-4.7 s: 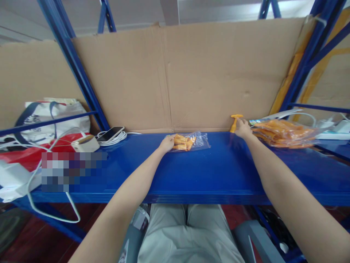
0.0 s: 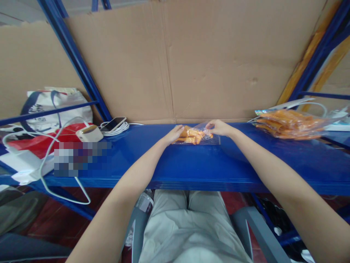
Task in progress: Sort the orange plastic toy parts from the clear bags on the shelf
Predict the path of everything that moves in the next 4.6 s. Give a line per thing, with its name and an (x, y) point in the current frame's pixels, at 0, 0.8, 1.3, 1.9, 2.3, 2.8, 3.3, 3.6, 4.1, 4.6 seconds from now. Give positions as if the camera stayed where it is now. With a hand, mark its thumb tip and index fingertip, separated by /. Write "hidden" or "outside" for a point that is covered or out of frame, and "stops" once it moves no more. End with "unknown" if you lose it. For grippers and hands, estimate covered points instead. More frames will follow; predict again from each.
clear plastic bag with colorful header: (197, 135) (194, 133) (195, 135) (198, 135) (195, 136) (196, 137) (193, 135) (191, 137) (193, 141) (188, 145)
bunch of orange toy parts: (190, 136) (189, 135) (191, 136) (193, 135) (190, 137) (191, 138) (190, 136) (191, 137) (194, 141) (188, 146)
left hand: (185, 127)/(185, 126) (180, 121)/(182, 124) (190, 131)/(189, 130) (189, 125)/(190, 127) (189, 128)/(190, 130) (189, 132)/(192, 133) (182, 123)/(184, 127) (180, 125)/(180, 124) (176, 128)/(176, 128) (177, 131)/(176, 132)
right hand: (205, 131)/(206, 130) (201, 129)/(197, 127) (200, 130)/(205, 132) (197, 129)/(203, 131) (194, 135)/(202, 139) (198, 132)/(202, 137) (204, 130)/(206, 131) (208, 122)/(213, 127) (206, 130)/(206, 131) (200, 133)/(201, 131)

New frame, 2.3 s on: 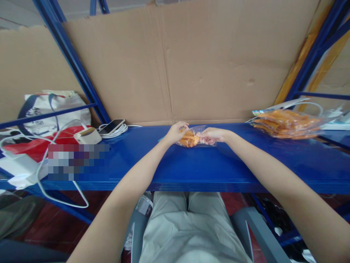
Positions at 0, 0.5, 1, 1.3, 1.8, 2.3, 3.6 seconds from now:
clear plastic bag with colorful header: (194, 137) (195, 138) (191, 136) (189, 138) (192, 142) (187, 146) (188, 146)
bunch of orange toy parts: (189, 138) (190, 139) (188, 137) (189, 138) (192, 142) (187, 147) (188, 146)
left hand: (187, 129)/(189, 131) (187, 133)/(190, 134) (181, 125)/(182, 128) (179, 126)/(179, 126) (175, 129)/(175, 129) (175, 132)/(174, 133) (172, 135)/(177, 138)
right hand: (193, 136)/(200, 140) (197, 133)/(200, 138) (202, 131)/(204, 132) (207, 122)/(212, 128) (204, 131)/(204, 132) (199, 134)/(200, 132) (204, 134)/(203, 137)

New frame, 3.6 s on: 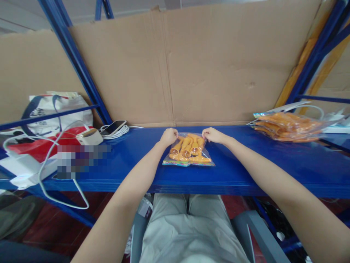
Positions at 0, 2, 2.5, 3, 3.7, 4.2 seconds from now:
clear plastic bag with colorful header: (189, 148) hidden (290, 113) (292, 113) stops
bunch of orange toy parts: (189, 148) hidden (287, 113) (288, 113) stops
left hand: (173, 137)/(178, 139) (173, 128)/(178, 128) (174, 129)/(180, 130) (169, 133)/(167, 128) (125, 135)/(114, 131) (155, 132)/(151, 127)

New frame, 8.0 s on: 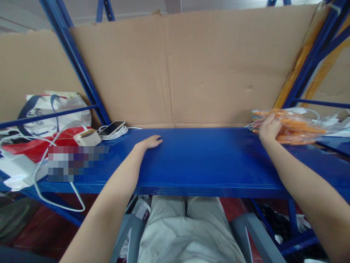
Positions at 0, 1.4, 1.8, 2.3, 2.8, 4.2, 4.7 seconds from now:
clear plastic bag with colorful header: (283, 118) (224, 132) (220, 132) (221, 133) (223, 132) (223, 129) (204, 134)
bunch of orange toy parts: (282, 118) (218, 133) (216, 132) (218, 133) (221, 132) (222, 130) (203, 134)
left hand: (162, 140)/(160, 136) (162, 140)/(160, 136) (162, 140)/(160, 136) (161, 140)/(160, 136) (162, 140)/(160, 136) (162, 140)/(161, 136) (182, 145)/(182, 130)
right hand: (273, 114)/(254, 123) (222, 126)/(221, 138) (228, 124)/(221, 135) (228, 126)/(224, 130) (211, 142)/(209, 136) (222, 135)/(217, 136) (214, 137)/(204, 136)

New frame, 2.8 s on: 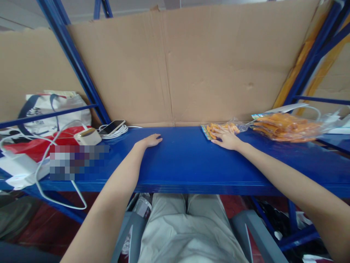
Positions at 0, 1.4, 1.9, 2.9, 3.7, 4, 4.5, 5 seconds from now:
clear plastic bag with colorful header: (223, 130) (224, 128) (204, 132) (200, 125) (205, 123) stops
bunch of orange toy parts: (221, 130) (223, 128) (203, 133) (201, 127) stops
left hand: (162, 138)/(160, 135) (162, 138)/(161, 135) (182, 143)/(182, 128) (188, 122)/(189, 123) (194, 128)/(194, 128) (192, 125)/(193, 126) (196, 129)/(196, 125) (192, 124)/(195, 124)
right hand: (211, 140)/(209, 134) (223, 134)/(217, 134) (214, 136)/(204, 135) (213, 122)/(211, 125) (212, 117)/(212, 119) (207, 123)/(209, 122) (207, 118)/(209, 119) (206, 122)/(210, 125)

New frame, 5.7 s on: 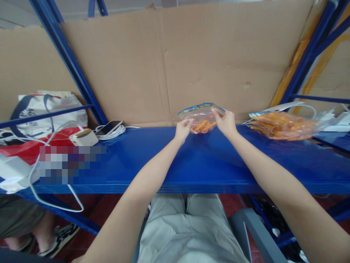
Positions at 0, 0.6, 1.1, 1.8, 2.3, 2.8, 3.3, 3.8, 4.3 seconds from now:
clear plastic bag with colorful header: (201, 118) (199, 117) (202, 111) (191, 125) (196, 131) (197, 126) (190, 133) (209, 114) (213, 118)
bunch of orange toy parts: (203, 126) (205, 128) (206, 133) stops
left hand: (194, 119)/(195, 120) (194, 117)/(192, 116) (191, 112)/(190, 113) (178, 117)/(178, 114) (179, 116)/(183, 123) (178, 116)/(179, 124) (170, 120)/(173, 121) (198, 129)/(195, 117) (189, 127)/(203, 116)
right hand: (209, 109)/(209, 113) (212, 108)/(207, 107) (212, 105)/(208, 97) (204, 120)/(204, 120) (210, 122)/(210, 122) (212, 118)/(210, 121) (203, 123)/(203, 127) (221, 113)/(222, 114) (227, 109)/(225, 108)

